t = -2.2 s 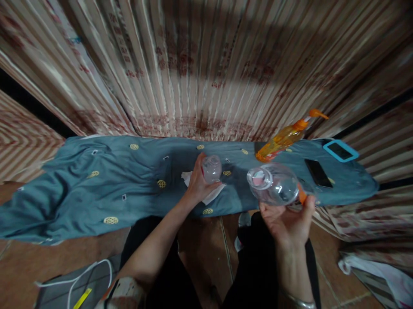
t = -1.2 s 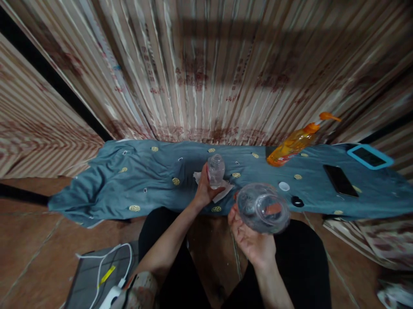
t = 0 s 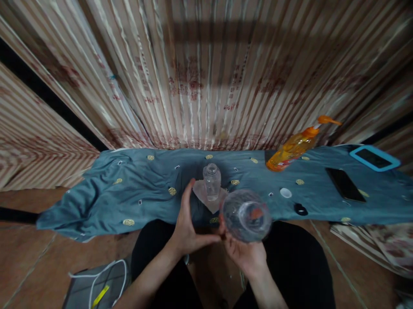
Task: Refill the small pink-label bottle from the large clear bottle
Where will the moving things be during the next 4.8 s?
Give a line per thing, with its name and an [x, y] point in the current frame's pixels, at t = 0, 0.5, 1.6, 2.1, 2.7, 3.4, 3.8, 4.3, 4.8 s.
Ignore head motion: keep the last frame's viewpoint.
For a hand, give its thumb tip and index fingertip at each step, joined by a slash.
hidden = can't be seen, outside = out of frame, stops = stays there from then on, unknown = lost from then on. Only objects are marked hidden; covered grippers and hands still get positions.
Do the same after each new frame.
large clear plastic bottle: [246, 215] [186, 220] [163, 173] stops
small pink-label bottle: [212, 182] [212, 182] [212, 182] [212, 182] [215, 180] [220, 181] [222, 181] stops
black bottle cap: [300, 209] [300, 209] [300, 209] [300, 209] [258, 189] [220, 167] [223, 173] [227, 173] [227, 170]
left hand: [221, 240]/[191, 185] [200, 231]/[190, 214] [174, 189]/[148, 173] [213, 203]/[185, 172] [223, 193]/[210, 169] [228, 195]/[215, 171] stops
right hand: [241, 214]/[226, 210] [203, 205]/[188, 214] [278, 225]/[271, 217] unknown

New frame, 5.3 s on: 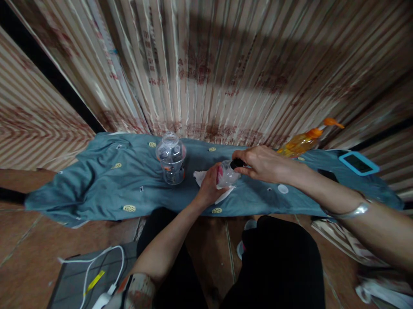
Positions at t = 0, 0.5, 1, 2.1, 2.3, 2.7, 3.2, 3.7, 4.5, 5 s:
small pink-label bottle: [226, 174] [226, 174] [226, 174] [215, 168] [219, 172] [222, 174] [224, 172] [225, 174] [221, 172] [219, 175]
black bottle cap: [237, 163] [235, 163] [235, 162] [217, 154] [223, 157] [225, 161] [233, 159] [233, 162] [225, 154] [210, 147]
white tissue: [217, 190] [217, 190] [217, 190] [233, 187] [242, 180] [228, 153] [245, 163] [235, 172] [231, 185] [240, 193]
left hand: [228, 188]/[221, 164] [227, 188]/[221, 164] [227, 188]/[220, 163] [223, 182]/[210, 160] [225, 184]/[214, 161] [226, 189]/[217, 164] [229, 187]/[221, 167] [227, 180]/[224, 172] [227, 184]/[219, 169] [229, 184]/[216, 171]
right hand: [233, 169]/[234, 162] [231, 170]/[231, 159] [228, 167]/[234, 165] [237, 180]/[238, 182] [248, 172]/[243, 166] [228, 148]/[221, 153] [238, 164]/[239, 151] [228, 173]/[245, 158] [231, 174]/[228, 173] unknown

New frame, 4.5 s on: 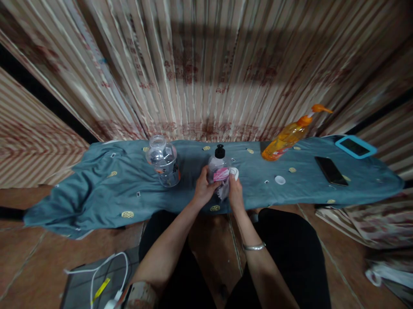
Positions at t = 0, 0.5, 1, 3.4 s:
small pink-label bottle: [218, 170] [215, 173] [223, 171] [284, 158]
black bottle cap: [219, 152] [203, 146] [228, 155] [303, 141]
white tissue: [227, 182] [236, 188] [247, 196] [310, 182]
left hand: [223, 181]/[214, 167] [224, 180]/[211, 169] [226, 183]/[220, 169] [208, 187]/[200, 170]

